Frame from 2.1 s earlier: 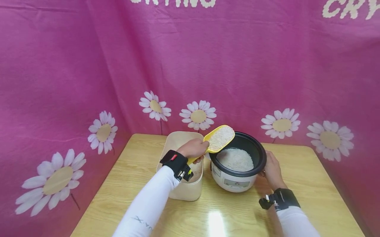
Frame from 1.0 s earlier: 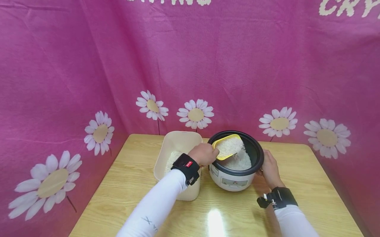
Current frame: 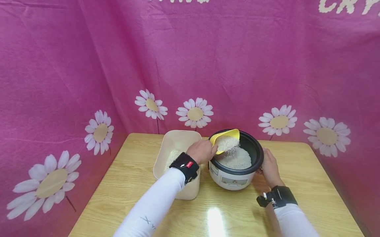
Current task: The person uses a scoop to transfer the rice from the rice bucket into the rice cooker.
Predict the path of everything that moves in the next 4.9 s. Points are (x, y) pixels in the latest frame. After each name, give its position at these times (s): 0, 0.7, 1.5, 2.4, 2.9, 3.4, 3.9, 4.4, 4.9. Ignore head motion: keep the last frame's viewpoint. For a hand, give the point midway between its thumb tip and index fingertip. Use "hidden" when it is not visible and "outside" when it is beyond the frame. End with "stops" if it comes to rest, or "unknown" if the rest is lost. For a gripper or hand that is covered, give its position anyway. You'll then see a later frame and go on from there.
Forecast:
yellow plastic scoop: (222, 142) (222, 137) (223, 135) (219, 131) (207, 131) (190, 132) (179, 136) (176, 145) (175, 147)
left hand: (214, 149) (214, 145) (215, 142) (210, 139) (199, 138) (183, 139) (172, 143) (170, 151) (171, 153)

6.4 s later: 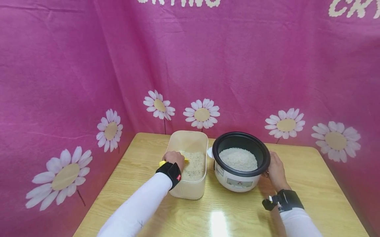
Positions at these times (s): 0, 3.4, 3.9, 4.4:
yellow plastic scoop: (185, 161) hidden (192, 164) (193, 163)

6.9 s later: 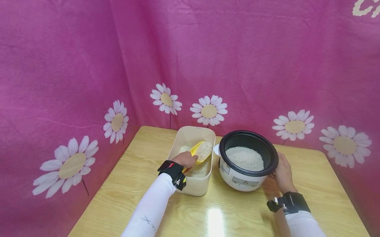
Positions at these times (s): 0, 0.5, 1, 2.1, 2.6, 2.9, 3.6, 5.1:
yellow plastic scoop: (200, 153) (200, 152) (200, 152) (198, 149) (198, 146) (195, 145) (199, 143) (237, 143)
left hand: (196, 160) (196, 161) (195, 161) (193, 156) (194, 155) (193, 155) (195, 154) (227, 152)

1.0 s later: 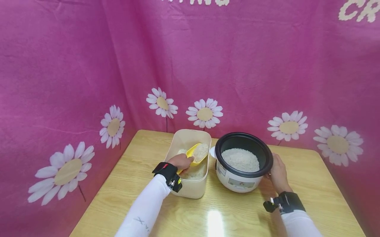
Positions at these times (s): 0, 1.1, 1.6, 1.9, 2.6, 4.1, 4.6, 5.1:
yellow plastic scoop: (197, 154) (194, 151) (194, 148) (191, 148) (195, 145) (232, 145) stops
left hand: (192, 163) (190, 158) (190, 157) (189, 157) (191, 156) (223, 154) stops

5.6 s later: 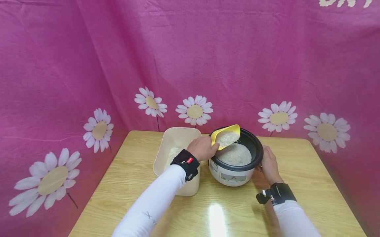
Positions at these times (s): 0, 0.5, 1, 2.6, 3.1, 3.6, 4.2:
yellow plastic scoop: (223, 138) (221, 134) (221, 131) (200, 125) (183, 131) (176, 142) (175, 155)
left hand: (215, 146) (213, 142) (213, 138) (191, 135) (175, 138) (169, 148) (168, 158)

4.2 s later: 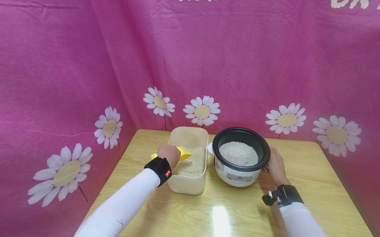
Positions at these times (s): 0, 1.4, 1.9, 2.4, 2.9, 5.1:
yellow plastic scoop: (182, 154) (185, 163) (186, 163) (188, 164) (188, 165) (192, 155)
left hand: (175, 156) (180, 165) (183, 166) (184, 166) (185, 166) (185, 157)

